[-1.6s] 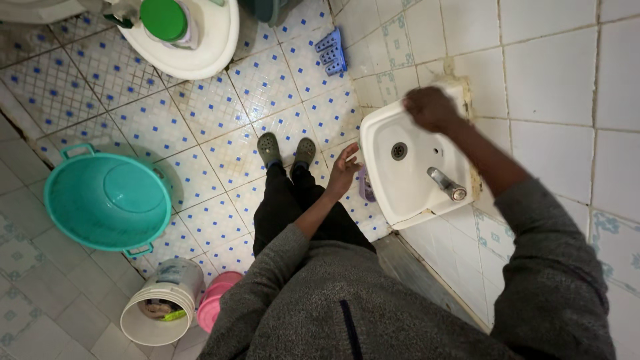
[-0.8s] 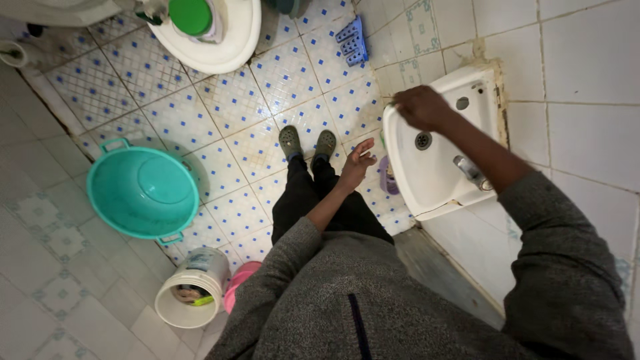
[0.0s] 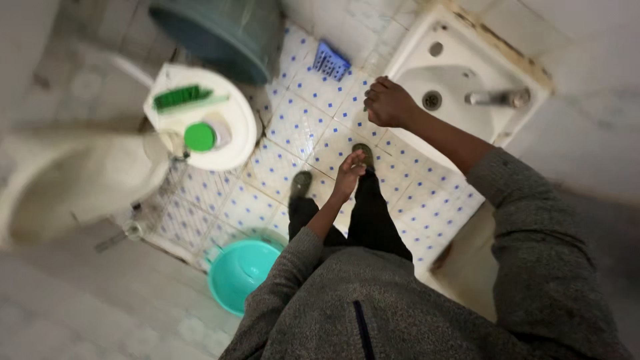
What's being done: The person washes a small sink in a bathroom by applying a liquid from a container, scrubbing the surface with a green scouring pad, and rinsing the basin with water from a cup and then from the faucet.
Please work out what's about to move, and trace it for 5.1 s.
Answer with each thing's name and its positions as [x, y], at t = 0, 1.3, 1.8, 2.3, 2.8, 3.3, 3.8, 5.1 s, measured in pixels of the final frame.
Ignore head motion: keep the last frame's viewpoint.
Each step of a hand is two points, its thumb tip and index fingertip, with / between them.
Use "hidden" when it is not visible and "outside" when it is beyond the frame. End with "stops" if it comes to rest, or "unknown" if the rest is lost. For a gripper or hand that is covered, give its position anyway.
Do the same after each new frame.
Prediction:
green scouring pad: hidden [448, 162] [443, 160] [386, 129] [384, 126] [417, 153] [443, 168] [462, 176]
left hand: [362, 168]/[361, 151] [376, 95]/[383, 80] [389, 88]/[397, 59] [390, 90]/[404, 59] [390, 93]/[405, 63] [392, 91]/[407, 61] stops
right hand: [370, 116]/[373, 109] [435, 170]/[444, 157] [428, 161]/[442, 151] [389, 134]/[399, 137] [392, 127]/[398, 123] [406, 152]/[418, 155] [421, 159]/[435, 164] [449, 168]/[457, 172]

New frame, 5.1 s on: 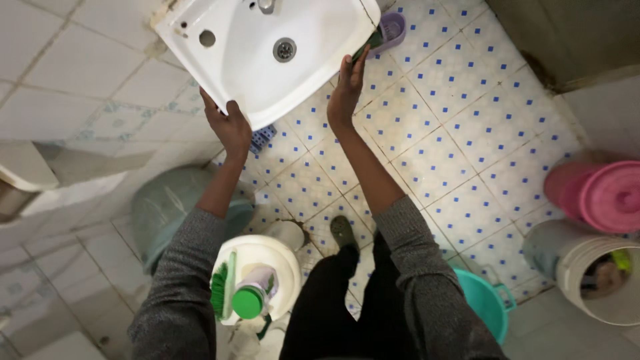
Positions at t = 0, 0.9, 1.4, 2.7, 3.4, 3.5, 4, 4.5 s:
green scouring pad: [369, 43] [361, 61] [383, 39] [398, 20] outside outside outside outside
left hand: [232, 104]/[204, 84] [235, 100]/[211, 77] [239, 100]/[220, 75] [235, 101]/[214, 79] [241, 97]/[218, 77] [240, 96]/[218, 78] [244, 88]/[225, 70] [246, 81]/[220, 59]
right hand: [346, 61]/[366, 47] [344, 69]/[359, 60] [364, 45]/[380, 40] [379, 45]/[391, 27] outside outside outside outside

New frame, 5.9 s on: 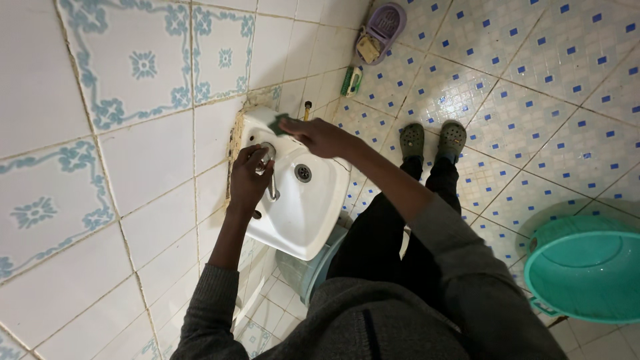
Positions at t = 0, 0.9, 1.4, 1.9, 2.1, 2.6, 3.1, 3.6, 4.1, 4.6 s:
green scouring pad: [279, 124] [286, 127] [286, 121] [289, 125] [320, 138] [354, 171] [350, 179] [353, 198] [341, 218] [339, 227]
right hand: [300, 138]/[281, 122] [303, 135]/[285, 125] [301, 126]/[285, 120] [311, 131]/[293, 131] [338, 145]/[321, 140] [361, 181]/[356, 174] [351, 191]/[350, 191] [351, 212]/[356, 189] [338, 227]/[343, 206] [339, 232]/[344, 213]

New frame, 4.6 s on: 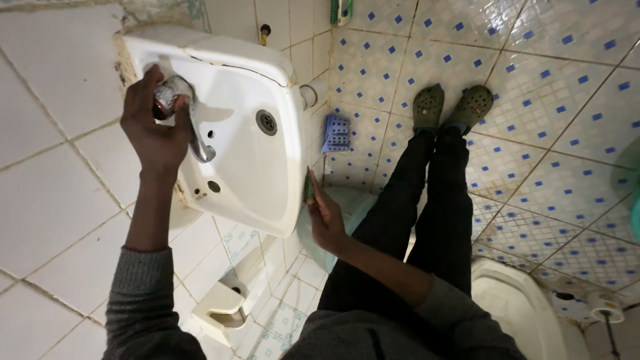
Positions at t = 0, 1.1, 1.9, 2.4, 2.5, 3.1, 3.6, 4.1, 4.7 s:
green scouring pad: [308, 187] [313, 184] [309, 164] [310, 161] [311, 179] [315, 194] [310, 159] [309, 158] [300, 134]
left hand: [183, 100]/[160, 70] [188, 95]/[166, 68] [190, 99]/[170, 73] [193, 95]/[169, 73] [193, 95]/[169, 72] [196, 96]/[180, 83] [195, 97]/[181, 82] [200, 96]/[185, 81] [198, 92]/[181, 79]
right hand: [309, 195]/[312, 166] [316, 194]/[320, 165] [316, 186]/[319, 155] [315, 184]/[319, 155] [316, 193]/[321, 165] [318, 201]/[321, 174] [308, 187]/[309, 161] [305, 182]/[312, 155] [299, 157]/[301, 131]

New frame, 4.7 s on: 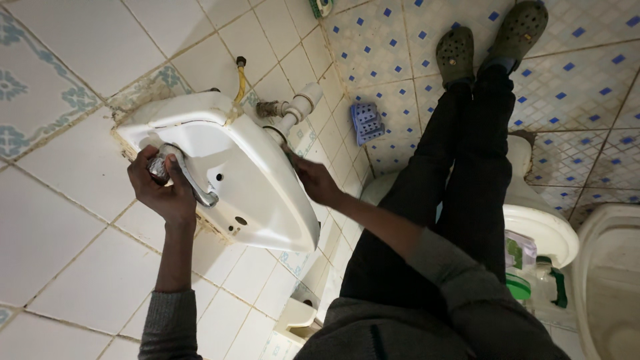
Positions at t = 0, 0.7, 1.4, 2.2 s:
green scouring pad: [286, 151] [282, 138] [282, 138] [305, 182]
right hand: [295, 172]/[285, 148] [293, 161]/[282, 135] [287, 168]/[282, 136] [314, 199]/[302, 168]

